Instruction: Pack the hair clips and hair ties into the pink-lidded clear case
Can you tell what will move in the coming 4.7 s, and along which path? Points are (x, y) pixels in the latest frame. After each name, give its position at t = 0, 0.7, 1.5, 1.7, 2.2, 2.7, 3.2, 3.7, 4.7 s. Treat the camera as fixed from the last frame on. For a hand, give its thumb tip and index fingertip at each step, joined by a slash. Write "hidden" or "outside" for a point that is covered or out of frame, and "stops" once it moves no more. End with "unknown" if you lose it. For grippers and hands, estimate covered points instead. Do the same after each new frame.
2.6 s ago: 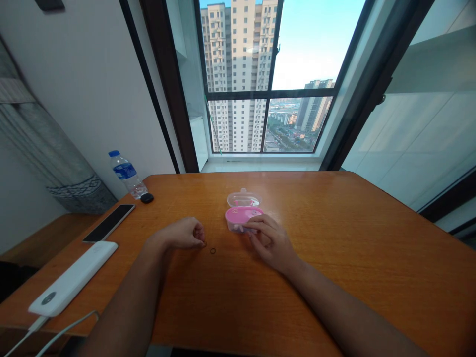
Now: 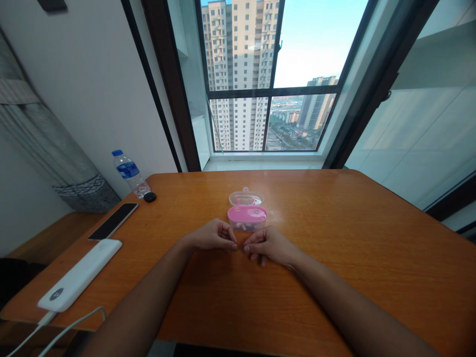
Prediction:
left hand: (237, 250)/(234, 245) (234, 249)/(233, 242) (236, 249)/(234, 242) (237, 252)/(236, 244) (242, 254)/(238, 246) (244, 254)/(239, 245) (244, 249)/(239, 243) (245, 254)/(244, 254) (246, 258)/(244, 254)
right hand: (243, 251)/(245, 251) (244, 250)/(246, 248) (244, 247)/(244, 250) (244, 248)/(242, 251) (247, 248)/(245, 256) (246, 249)/(246, 256) (248, 245)/(247, 250) (251, 241)/(251, 244) (252, 242)/(251, 244)

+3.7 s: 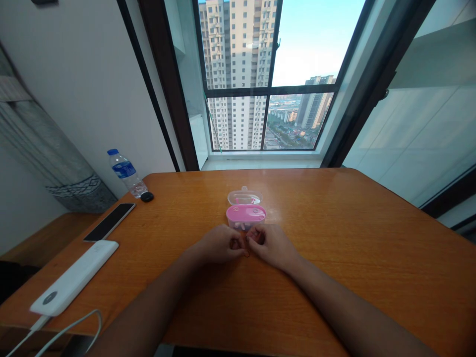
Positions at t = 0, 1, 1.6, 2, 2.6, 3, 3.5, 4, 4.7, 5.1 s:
small black hair tie: hidden hidden (245, 235) (245, 227) (245, 229) (244, 233) (244, 235) (245, 234) (244, 233) (239, 226)
left hand: (244, 253)/(243, 254) (245, 257)/(243, 253) (246, 241)/(240, 239) (242, 229)/(234, 226) (243, 233)/(237, 230) (246, 240)/(240, 236) (245, 240)/(240, 236) (245, 238)/(241, 235) (244, 236)/(241, 231) (238, 228)/(235, 225)
right hand: (250, 240)/(250, 243) (251, 241)/(250, 243) (248, 234)/(249, 237) (247, 229)/(250, 234) (247, 231)/(247, 234) (246, 234)/(245, 237) (246, 237)/(248, 242) (249, 239)/(249, 242) (248, 238)/(248, 240) (260, 222)/(258, 212)

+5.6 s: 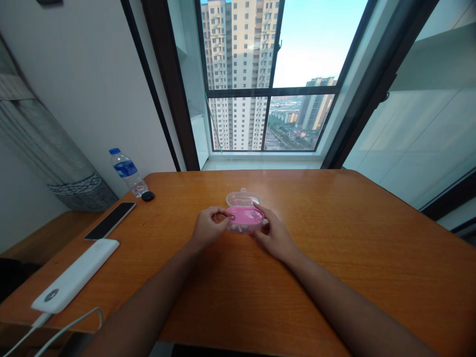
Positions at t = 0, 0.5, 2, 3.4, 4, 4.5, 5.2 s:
left hand: (230, 218)/(230, 216) (230, 216)/(233, 215) (243, 235)/(228, 200) (246, 236)/(241, 208) (247, 236)/(239, 210) stops
right hand: (254, 229)/(255, 204) (254, 231)/(255, 205) (254, 233)/(253, 205) (249, 238)/(247, 213) (245, 238)/(247, 215) stops

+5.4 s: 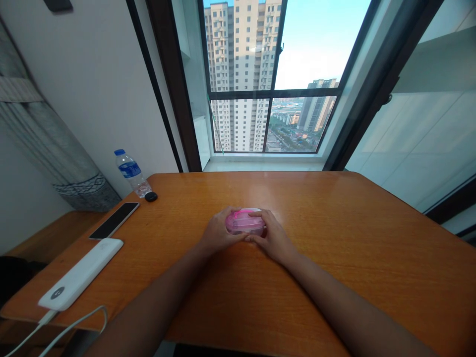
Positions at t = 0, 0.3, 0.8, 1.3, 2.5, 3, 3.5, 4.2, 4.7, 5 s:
clear plastic case with hinged lid: (246, 223) (246, 221) (305, 198) (297, 194) (301, 197) stops
pink oval tray: (245, 220) (246, 217) (306, 195) (297, 191) (302, 192) stops
left hand: (248, 234)/(242, 211) (244, 232)/(235, 200) (236, 225)/(234, 206) (237, 227)/(239, 221) (237, 230)/(241, 225) stops
right hand: (249, 235)/(249, 215) (257, 231)/(250, 210) (300, 203)/(310, 196) (277, 213)/(279, 196) (253, 240)/(248, 222) (253, 240)/(249, 221) unknown

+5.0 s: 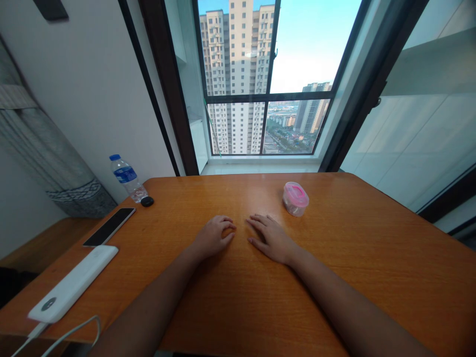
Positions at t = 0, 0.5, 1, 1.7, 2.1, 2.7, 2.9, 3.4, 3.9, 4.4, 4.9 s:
clear plastic case with hinged lid: (295, 199) (295, 198) (258, 209) (241, 227) (241, 226) (241, 226) (239, 226) (247, 221) stops
pink oval tray: (296, 194) (295, 195) (259, 205) (240, 224) (241, 224) (240, 224) (238, 224) (247, 223) (246, 222) (245, 220) (237, 217)
small black hair tie: hidden hidden hidden hidden hidden hidden hidden (237, 227) (236, 226) (235, 225) (226, 223)
left hand: (233, 234)/(238, 230) (233, 234)/(237, 231) (235, 234)/(231, 210) (244, 245)/(239, 217) (245, 243)/(237, 221) (244, 242)/(237, 224) (243, 241)/(239, 219) (242, 242)/(231, 204) (242, 240)/(228, 202) (242, 237)/(236, 208) (235, 227)/(231, 213)
right hand: (252, 237)/(247, 219) (287, 204)/(296, 194) (266, 215)/(264, 201) (250, 238)/(245, 217) (252, 238)/(244, 220) (249, 240)/(241, 222) (249, 239)/(240, 221) (255, 223)/(257, 203) (252, 229)/(256, 205) (251, 229)/(254, 208) (249, 235)/(251, 205)

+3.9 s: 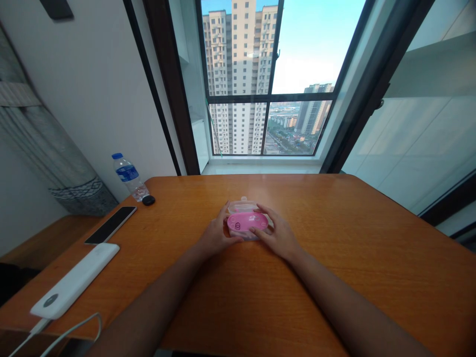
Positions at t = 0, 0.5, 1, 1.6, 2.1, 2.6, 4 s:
clear plastic case with hinged lid: (248, 223) (248, 223) (249, 223) (262, 212) (257, 210) stops
pink oval tray: (248, 222) (247, 220) (238, 217) (237, 218) (239, 226) (234, 230) (231, 221)
small black hair tie: (237, 226) (236, 225) (227, 222) (227, 224) (229, 230) (228, 230) (243, 246)
left hand: (243, 240)/(230, 202) (243, 237)/(238, 208) (237, 227)/(233, 213) (236, 229)/(231, 211) (238, 236)/(234, 218) (238, 239)/(234, 222) (232, 222)/(230, 207)
right hand: (254, 229)/(258, 205) (253, 229)/(255, 209) (251, 235)/(253, 205) (265, 222)/(262, 209) (258, 223)/(254, 218) (252, 226)/(243, 233) (245, 238)/(242, 237)

